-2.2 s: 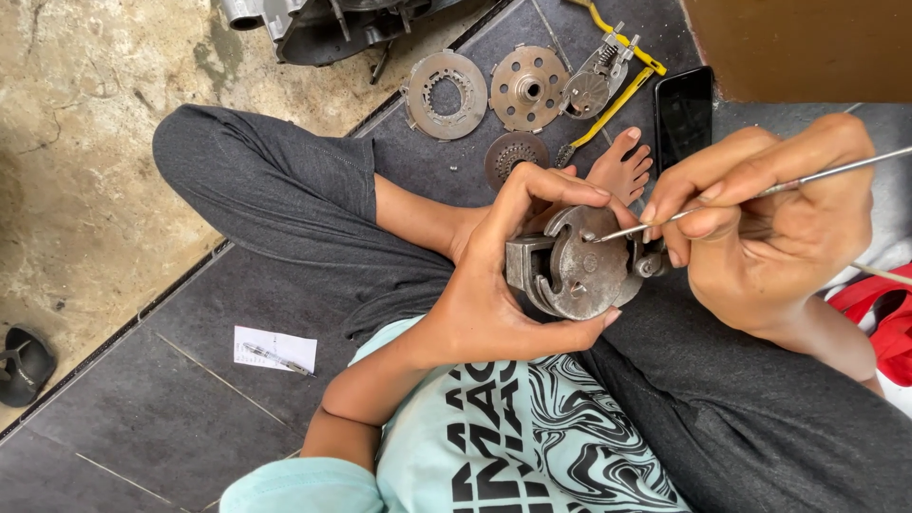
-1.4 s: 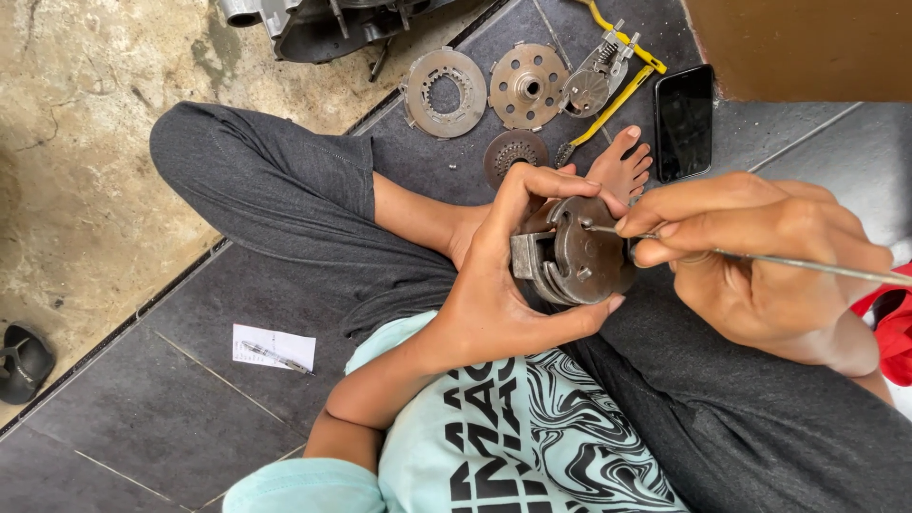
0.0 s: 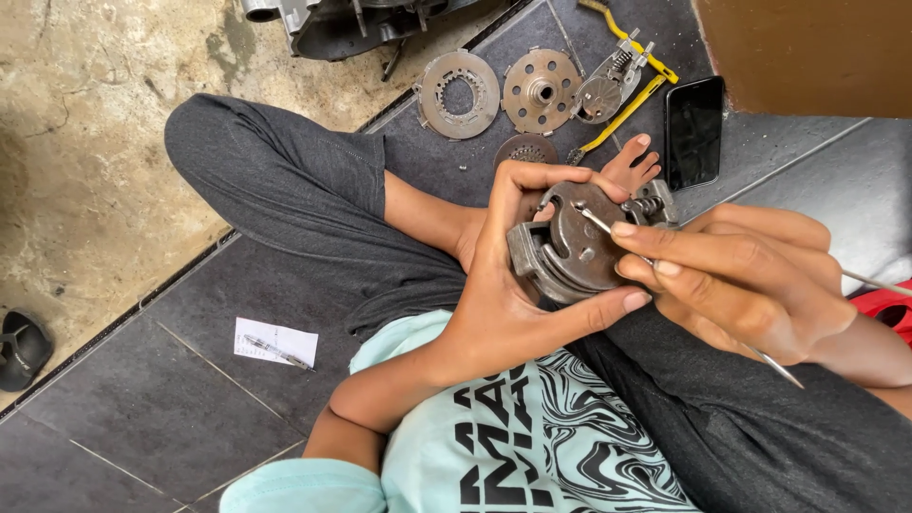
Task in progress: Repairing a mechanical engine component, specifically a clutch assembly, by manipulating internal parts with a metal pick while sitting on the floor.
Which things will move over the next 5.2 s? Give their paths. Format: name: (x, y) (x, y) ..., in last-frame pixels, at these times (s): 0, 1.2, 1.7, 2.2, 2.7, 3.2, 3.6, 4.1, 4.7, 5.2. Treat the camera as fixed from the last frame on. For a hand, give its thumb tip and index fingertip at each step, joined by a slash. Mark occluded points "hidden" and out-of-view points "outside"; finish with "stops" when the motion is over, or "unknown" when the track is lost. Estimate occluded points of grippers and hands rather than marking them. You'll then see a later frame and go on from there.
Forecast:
round metal clutch assembly: (584, 242) (579, 255) (568, 258) (560, 257) (590, 269) stops
long thin metal pick: (691, 296) (748, 260) (693, 299) (678, 297) (731, 310) (741, 309) (711, 320) (723, 316) (718, 322) (705, 318)
left hand: (636, 296)/(579, 191) (625, 303)/(583, 202) (618, 303)/(571, 207) (620, 310)/(566, 206) (648, 326)/(593, 221) (647, 333)/(593, 223) (649, 332)/(595, 220) (647, 329)/(593, 218) (646, 338)/(596, 213) (647, 329)/(592, 215)
right hand: (628, 260)/(667, 257) (658, 224)/(676, 225) (626, 259)/(655, 256) (616, 268)/(653, 262) (643, 274)/(683, 257) (650, 305)/(676, 263) (643, 283)/(668, 265) (633, 293)/(675, 268) (654, 284)/(676, 264) (632, 280)/(674, 271)

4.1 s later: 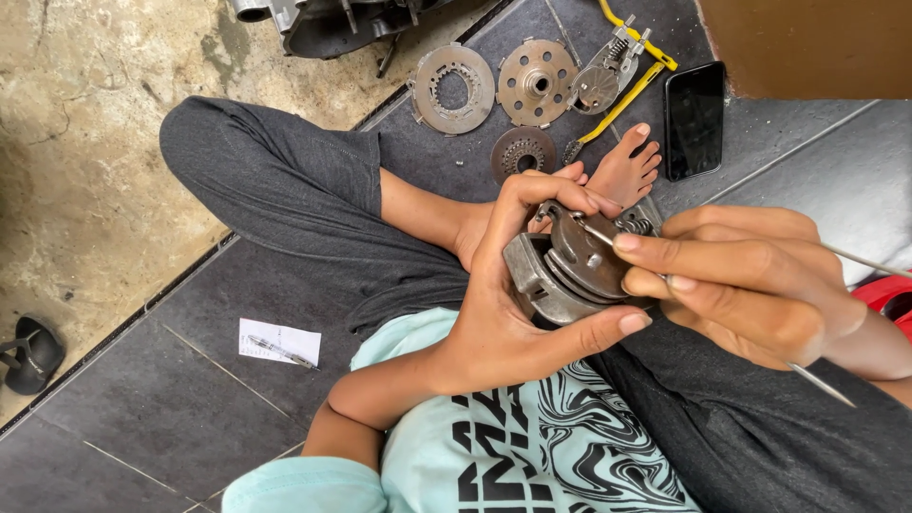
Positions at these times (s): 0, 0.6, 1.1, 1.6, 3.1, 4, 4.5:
round metal clutch assembly: (577, 265) (577, 264) (574, 266) (574, 270) (608, 317) (611, 328) (610, 307)
long thin metal pick: (715, 312) (711, 318) (697, 315) (705, 331) (758, 263) (760, 262) (806, 188)
left hand: (639, 327)/(581, 215) (637, 336)/(584, 209) (638, 327)/(580, 212) (626, 322)/(584, 209) (612, 212)/(671, 276) (610, 221)/(668, 287) (595, 204)/(639, 264)
right hand: (625, 289)/(665, 264) (646, 280)/(668, 260) (623, 276)/(665, 267) (639, 282)/(682, 276) (702, 254)/(682, 234) (737, 241)/(742, 234) (785, 186)/(775, 180)

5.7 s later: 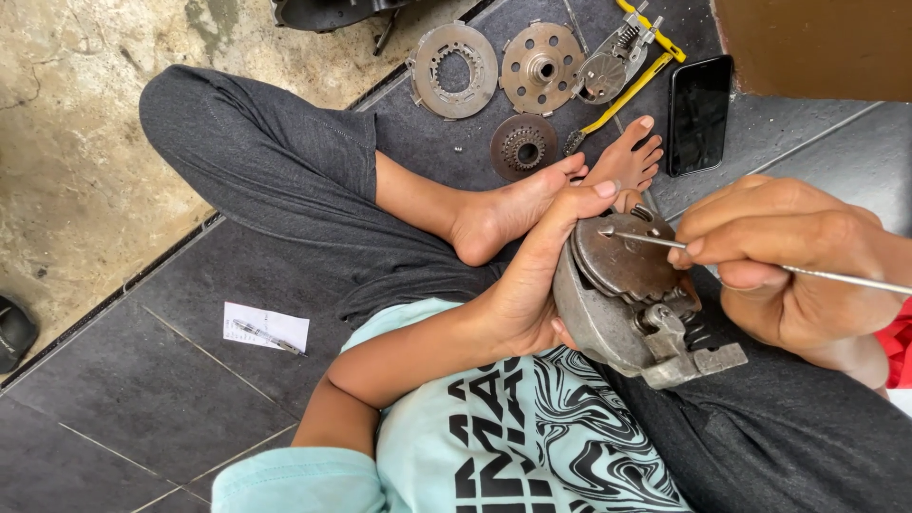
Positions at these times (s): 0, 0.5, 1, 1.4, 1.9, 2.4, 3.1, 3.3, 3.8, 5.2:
round metal clutch assembly: (631, 289) (634, 300) (623, 317) (616, 320) (611, 324) (613, 331) (622, 330) (625, 320) (612, 320) (598, 334)
long thin metal pick: (762, 262) (765, 262) (757, 293) (753, 316) (747, 285) (757, 271) (764, 280) (758, 306) (751, 321) (745, 244)
left hand: (602, 185)/(646, 233) (611, 187)/(644, 227) (613, 207)/(650, 242) (606, 209)/(641, 245) (605, 215)/(670, 268) (612, 221)/(672, 291) (617, 218)/(680, 299) (613, 214)/(680, 278) (603, 210)/(674, 247) (596, 228)/(642, 256)
right hand: (701, 248)/(699, 244) (689, 265)/(703, 229) (677, 305)/(680, 264) (686, 340)/(668, 285) (691, 308)/(681, 272) (758, 302)/(706, 255) (709, 307)/(685, 279) (675, 307)/(680, 277) (660, 320)/(666, 286) (723, 261)/(671, 256)

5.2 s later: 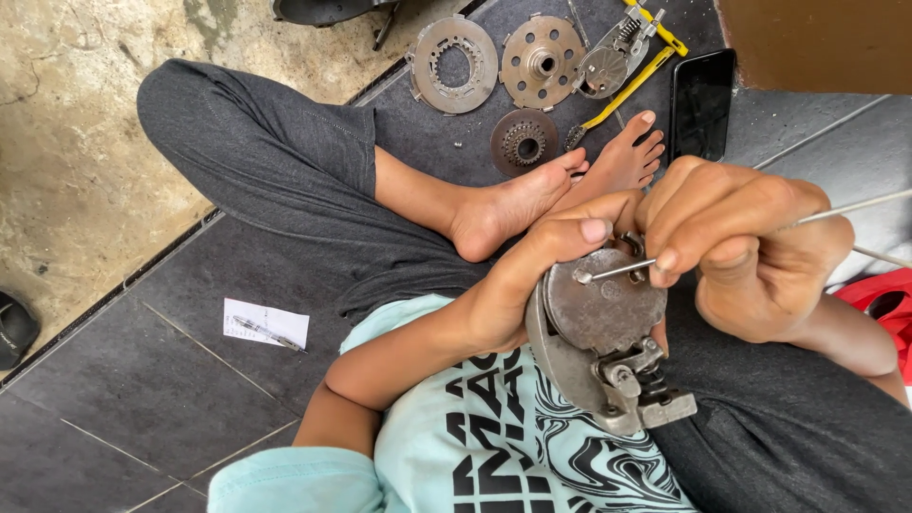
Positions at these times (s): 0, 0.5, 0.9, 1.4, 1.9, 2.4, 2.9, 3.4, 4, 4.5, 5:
round metal clutch assembly: (601, 328) (604, 328) (599, 324) (601, 336) (594, 314) (596, 312) (599, 318) (605, 283) (609, 301) (599, 271) (598, 271)
long thin metal pick: (752, 234) (753, 204) (759, 221) (693, 175) (760, 203) (762, 206) (765, 212) (718, 298) (781, 245) (764, 344) (759, 345)
left hand: (600, 220)/(646, 249) (609, 240)/(660, 246) (610, 233)/(643, 258) (615, 230)/(643, 160) (596, 198)/(649, 201) (595, 201)/(650, 219) (599, 206)/(648, 233) (570, 181)/(602, 213) (575, 186)/(597, 236) (552, 183)/(578, 220) (552, 189)/(572, 224)
right hand: (730, 251)/(677, 247) (745, 219)/(683, 236) (733, 235)/(678, 239) (697, 175)/(667, 230) (737, 226)/(677, 218) (723, 227)/(672, 222) (712, 238)/(665, 230) (620, 294)/(636, 252) (872, 259)/(754, 245) (674, 311)/(680, 274) (664, 309)/(678, 268)

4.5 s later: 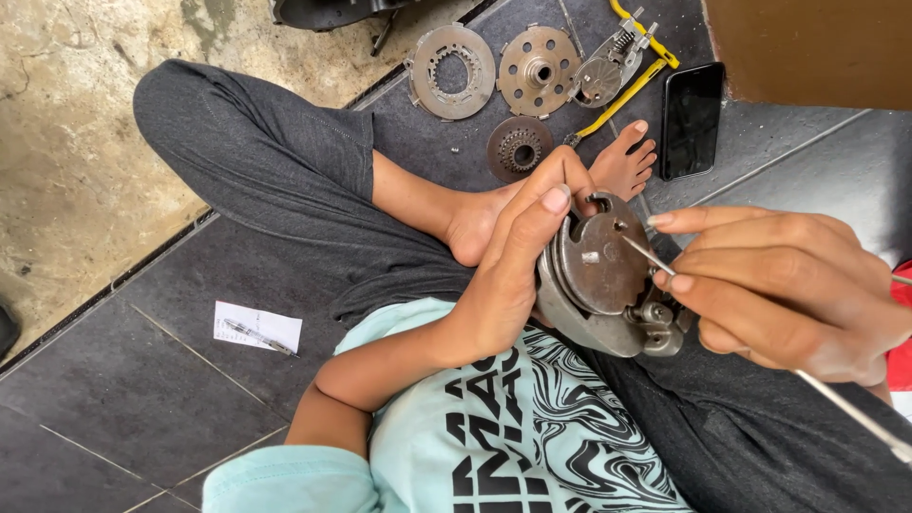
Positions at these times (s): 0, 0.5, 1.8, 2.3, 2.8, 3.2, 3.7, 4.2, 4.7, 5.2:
round metal clutch assembly: (603, 275) (603, 275) (593, 274) (584, 257) (584, 267) (565, 260) (556, 238) (562, 252) (564, 271) (555, 266)
long thin metal pick: (764, 346) (759, 347) (723, 334) (735, 333) (723, 327) (692, 317) (679, 262) (728, 247) (728, 266) (681, 319)
left hand: (558, 188)/(582, 225) (559, 194)/(576, 228) (550, 198)/(576, 230) (533, 180)/(564, 211) (543, 199)/(558, 226) (518, 194)/(545, 215) (532, 217)/(542, 186) (525, 232)/(541, 210) (523, 255)/(536, 239) (516, 256)/(532, 241)
right hand: (676, 314)/(682, 278) (667, 312)/(681, 272) (638, 315)/(644, 269) (645, 313)/(651, 262) (636, 308)/(641, 260) (615, 302)/(620, 259) (635, 248)/(624, 227) (689, 246)/(646, 225) (666, 265)/(630, 242) (606, 300)/(603, 269)

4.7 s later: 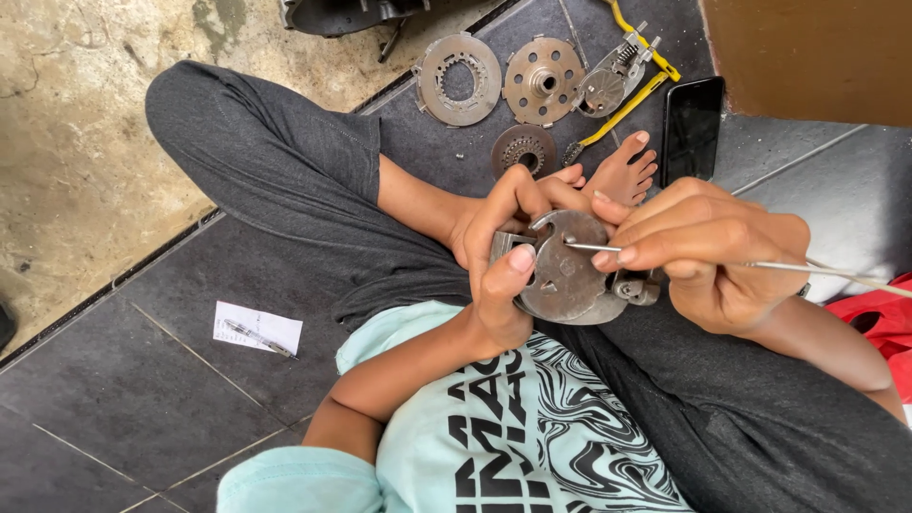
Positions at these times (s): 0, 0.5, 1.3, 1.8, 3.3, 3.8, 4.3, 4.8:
round metal clutch assembly: (569, 268) (560, 262) (567, 259) (568, 264) (574, 250) (577, 249) (573, 239) (565, 231)
long thin metal pick: (730, 262) (683, 315) (697, 321) (669, 340) (744, 214) (744, 245) (708, 287) (641, 337)
left hand: (529, 251)/(541, 237) (522, 251)/(537, 239) (533, 251)/(532, 240) (549, 257)/(539, 247) (536, 217)/(536, 231) (561, 227)/(548, 230) (586, 233)/(556, 222) (577, 239)/(555, 230)
right hand: (669, 260)/(633, 240) (610, 297)/(606, 267) (629, 306)/(626, 269) (603, 312)/(607, 278) (701, 218)/(658, 200) (670, 235)/(641, 216) (616, 246)/(626, 231) (572, 287)/(602, 264)

